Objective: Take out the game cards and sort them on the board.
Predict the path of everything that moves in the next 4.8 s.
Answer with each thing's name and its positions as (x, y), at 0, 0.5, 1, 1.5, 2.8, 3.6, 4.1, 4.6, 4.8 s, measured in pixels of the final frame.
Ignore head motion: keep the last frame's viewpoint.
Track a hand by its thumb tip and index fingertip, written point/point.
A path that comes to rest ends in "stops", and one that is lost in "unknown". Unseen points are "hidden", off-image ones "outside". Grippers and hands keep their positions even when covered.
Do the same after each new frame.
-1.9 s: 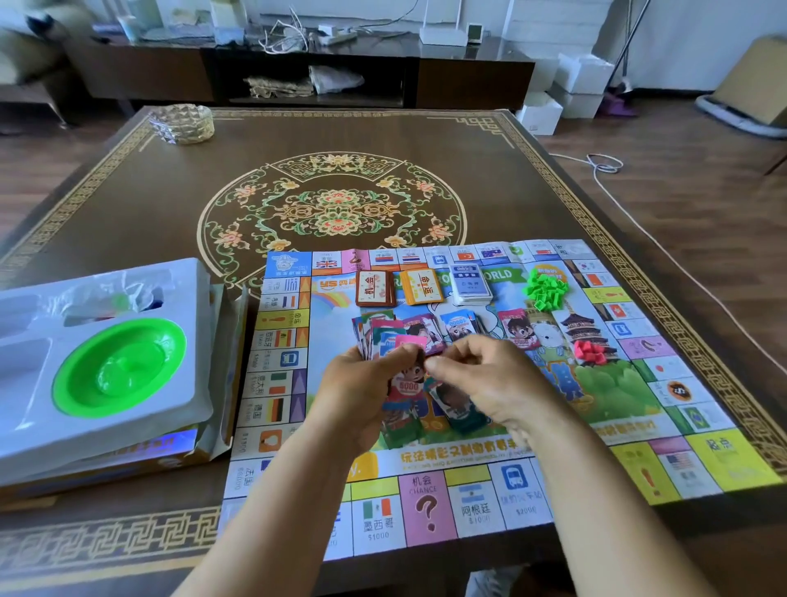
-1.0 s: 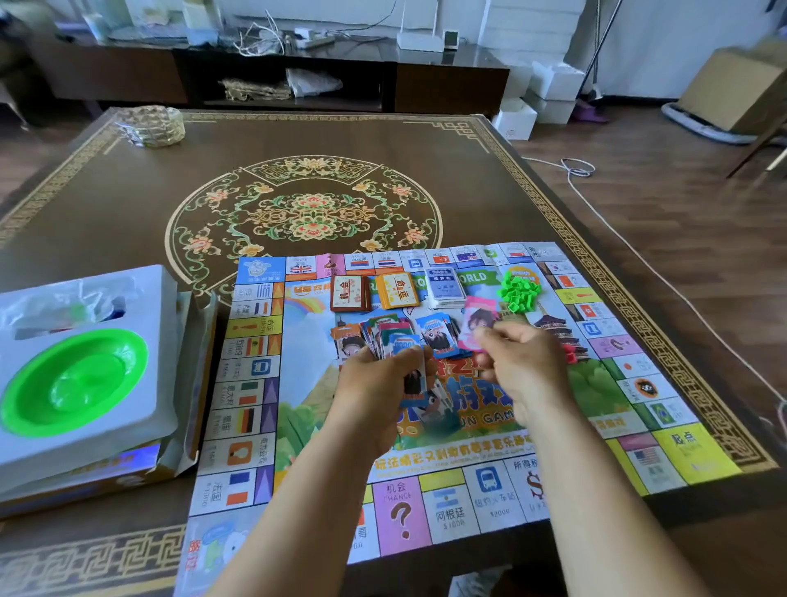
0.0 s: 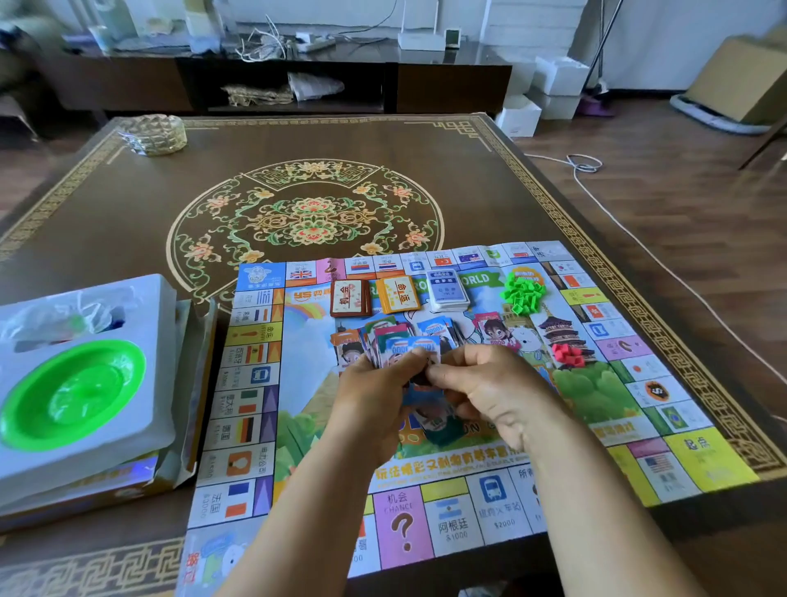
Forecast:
stack of mixed-color game money cards: (393, 348) (384, 346) (381, 349) (383, 352) (373, 345) (374, 347) (368, 348) (359, 345) (361, 344)
blue game money cards: (417, 364) (420, 358) (431, 357) (435, 353) (434, 335) stops
teal game money cards: hidden hidden hidden (391, 363) (390, 362) (412, 351) (411, 352) (405, 360) (410, 355)
left hand: (427, 348)/(424, 352) (417, 355)/(410, 353) (412, 352)/(412, 353) (421, 353)/(414, 352) (404, 359)/(405, 353) (404, 347)/(406, 346) (401, 351)/(402, 347) (393, 354)/(392, 346) (395, 342)/(396, 345)
right hand: (420, 369)/(429, 371) (422, 355)/(429, 361) (424, 356)/(437, 363) (421, 358)/(426, 360) (400, 354)/(411, 359) (420, 349)/(428, 356) (414, 355)/(424, 358) (409, 365)/(416, 367) (414, 358)/(418, 363)

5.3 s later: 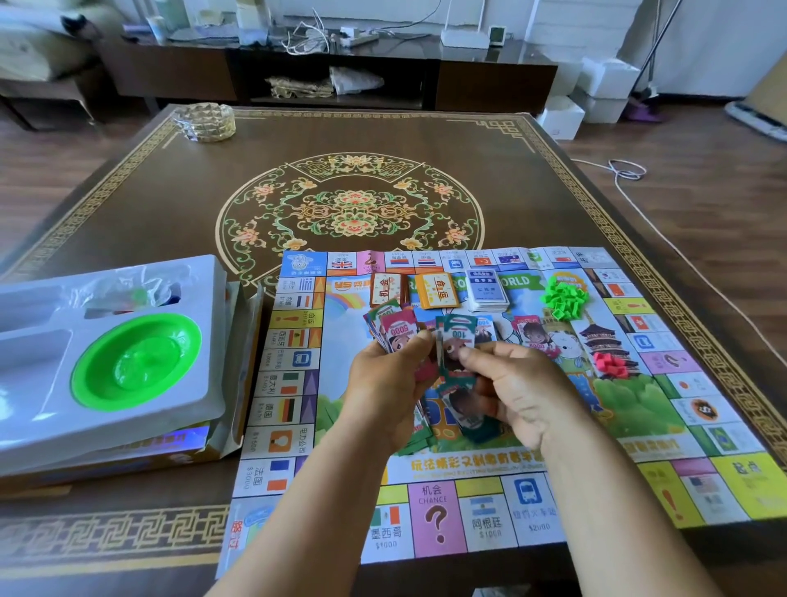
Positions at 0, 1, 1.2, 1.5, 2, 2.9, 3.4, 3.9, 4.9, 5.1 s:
stack of mixed-color game money cards: (398, 335) (398, 342) (416, 343) (425, 347) (425, 346) (423, 343) (428, 346) (426, 347) (421, 347) (438, 348)
teal game money cards: (457, 345) (467, 405) (474, 414) stops
pink game money cards: (401, 335) (402, 343) (421, 347) (442, 361) (459, 365) (470, 361) (476, 362) (478, 360) (468, 359) (508, 342)
purple game money cards: hidden hidden hidden hidden hidden hidden hidden hidden (428, 348) (457, 359)
left hand: (431, 332)/(433, 331) (423, 343)/(427, 349) (433, 371)/(442, 357) (460, 377)/(460, 375) (455, 362)/(457, 364) (446, 342)/(455, 347) (457, 348)/(462, 351) (448, 348)/(449, 352) (453, 355)/(448, 359) (462, 352)/(455, 360)
right hand: (451, 352)/(458, 356) (472, 395)/(483, 403) (471, 364)/(481, 377) (448, 358)/(460, 361) (474, 344)/(481, 357) (472, 340)/(473, 349) (471, 340)/(474, 347) (475, 338)/(478, 342) (473, 352)/(481, 354) (515, 334)/(520, 337)

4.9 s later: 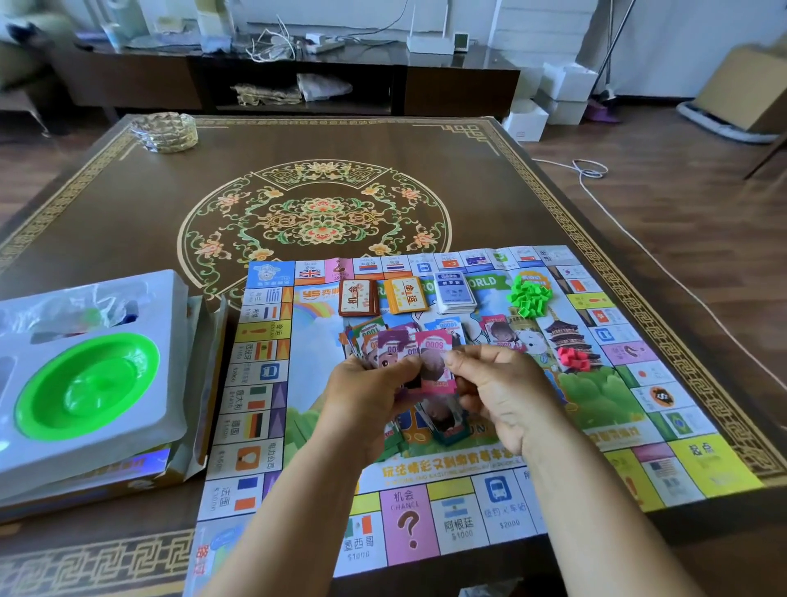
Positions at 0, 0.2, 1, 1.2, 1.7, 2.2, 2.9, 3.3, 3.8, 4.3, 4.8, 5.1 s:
stack of mixed-color game money cards: (389, 352) (406, 353) (409, 347) (406, 346) (401, 345) (391, 347) (392, 348) (353, 344) (339, 346) (354, 346) (363, 344) (367, 347)
pink game money cards: (435, 362) (475, 342) (500, 333) stops
purple game money cards: (396, 353) (424, 362) (443, 357) (442, 360) (447, 351) (437, 355) (438, 356) (441, 352) (407, 345) (399, 342) hidden hidden
orange game money cards: hidden hidden hidden hidden hidden (403, 346) (400, 351) (363, 346) (349, 350) (368, 348) (405, 349) (407, 352)
left hand: (420, 359)/(416, 362) (429, 356)/(422, 364) (434, 359)/(440, 361) (436, 364)/(441, 366) (414, 351)/(418, 360) (422, 351)/(420, 357) (424, 354)/(418, 357) (376, 346)/(379, 353) (359, 353)/(366, 355) (368, 364)/(378, 357) (391, 349)/(399, 355) (397, 353)/(406, 362)
right hand: (440, 355)/(448, 356) (482, 334)/(486, 337) (485, 321)/(495, 330) (454, 349)/(460, 360) (456, 347)/(454, 358) (441, 355)/(443, 366) (441, 355)/(450, 358) (449, 354)/(453, 359) (416, 330)/(421, 343) (395, 332)/(402, 350) (405, 349)/(414, 355) (406, 353)/(416, 357)

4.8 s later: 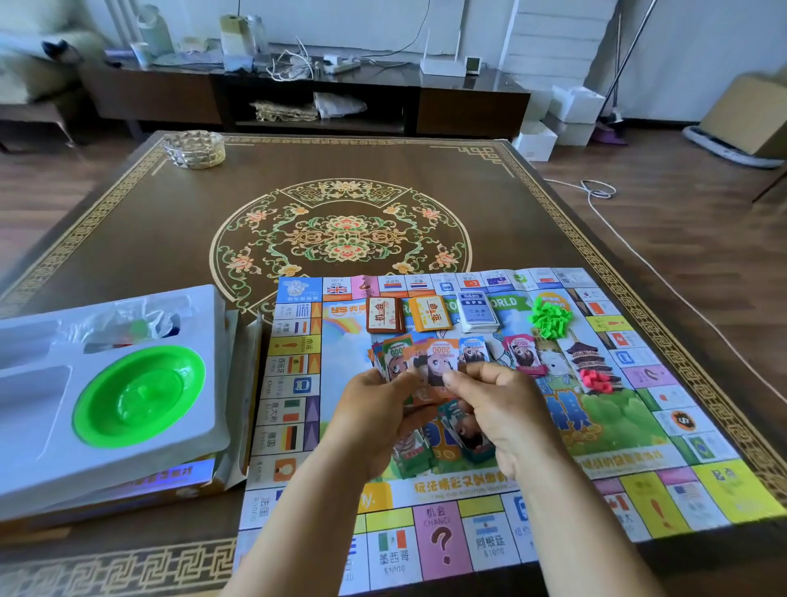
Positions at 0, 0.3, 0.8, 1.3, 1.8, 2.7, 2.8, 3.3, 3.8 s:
stack of mixed-color game money cards: (396, 362) (400, 365) (392, 363) (385, 361) (340, 361) (381, 364) (384, 363) (384, 362) (373, 364)
orange game money cards: (437, 368) (438, 371) (431, 367) (425, 369) (398, 365) hidden hidden hidden hidden
green game money cards: hidden hidden hidden (389, 359) (344, 361) (420, 365) stops
left hand: (423, 368)/(430, 374) (430, 372)/(437, 380) (419, 370)/(422, 376) (414, 366)/(412, 374) (366, 367)/(369, 376) (403, 370)/(411, 377) (400, 369)/(408, 374) (410, 356)/(416, 366) (404, 363)/(405, 363)
right hand: (437, 368)/(445, 374) (438, 372)/(447, 376) (427, 376)/(432, 381) (429, 378)/(434, 380) (411, 364)/(414, 375) (414, 363)/(419, 372) (419, 366)/(426, 376) (424, 366)/(431, 371) (412, 372)/(421, 378)

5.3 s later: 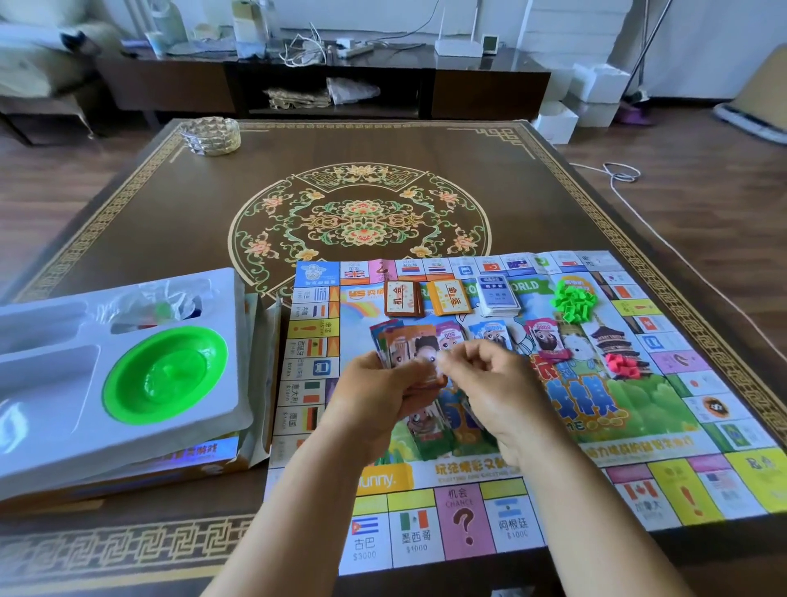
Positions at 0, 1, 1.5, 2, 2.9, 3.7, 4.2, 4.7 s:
stack of mixed-color game money cards: (401, 347) (398, 350) (393, 350) (354, 348) (386, 348) (426, 340) (376, 333) (381, 338)
orange game money card: (423, 348) (447, 355) (442, 355) (414, 339) hidden hidden hidden hidden
purple game money card: hidden hidden hidden (381, 353) (437, 357) (550, 328) (492, 360) (448, 340)
orange game money cards: hidden hidden hidden hidden hidden (446, 342) (399, 330) (407, 337)
left hand: (431, 361)/(429, 360) (432, 352)/(428, 353) (424, 358)/(417, 353) (379, 346)/(368, 341) (420, 350)/(410, 353) (445, 352)/(447, 353) (403, 333)/(407, 334) (408, 346)/(407, 346)
right hand: (435, 347)/(442, 364) (442, 346)/(446, 354) (437, 352)/(449, 366) (417, 331)/(426, 345) (440, 347)/(445, 366) (561, 321)/(567, 327) (498, 361)/(503, 370) (453, 328)/(460, 343)

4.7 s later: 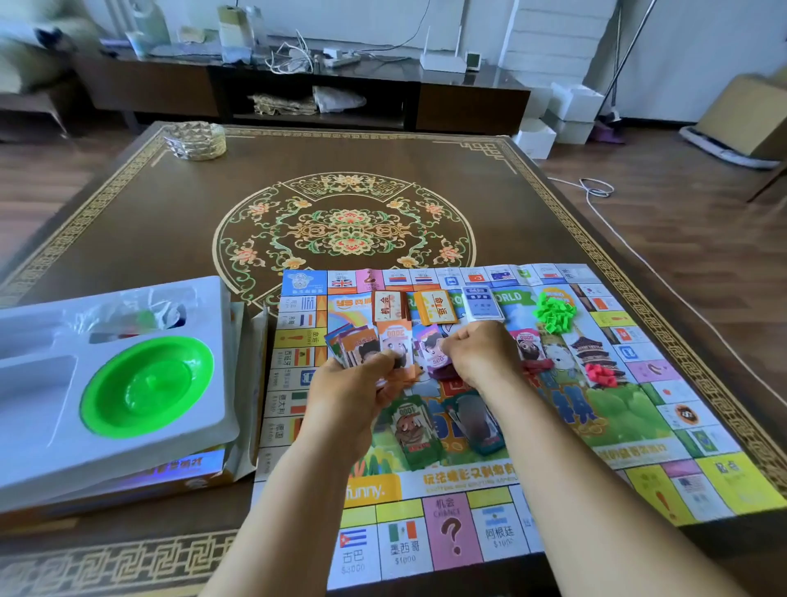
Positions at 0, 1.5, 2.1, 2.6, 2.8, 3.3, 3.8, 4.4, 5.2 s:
stack of mixed-color game money cards: (369, 348) (399, 355) (399, 355) (398, 359) (400, 357) (399, 359) (395, 362) (370, 361) (358, 354)
orange game money cards: (395, 347) (439, 361) (442, 360) (441, 363) (444, 362) (455, 358) (439, 367) (429, 364) hidden
left hand: (397, 356)/(395, 356) (425, 351)/(432, 357) (421, 360)/(432, 363) (420, 345)/(439, 360) (420, 350)/(442, 361) (419, 355)/(430, 361) (426, 363)/(424, 370) (392, 356)/(392, 369) (381, 360)/(377, 363)
right hand: (440, 338)/(446, 352) (443, 357)/(446, 364) (441, 358)/(443, 366) (439, 359)/(442, 370) (442, 356)/(448, 366) (449, 355)/(450, 366) (438, 369)/(450, 376) (435, 362)/(442, 369) (379, 341)/(388, 358)

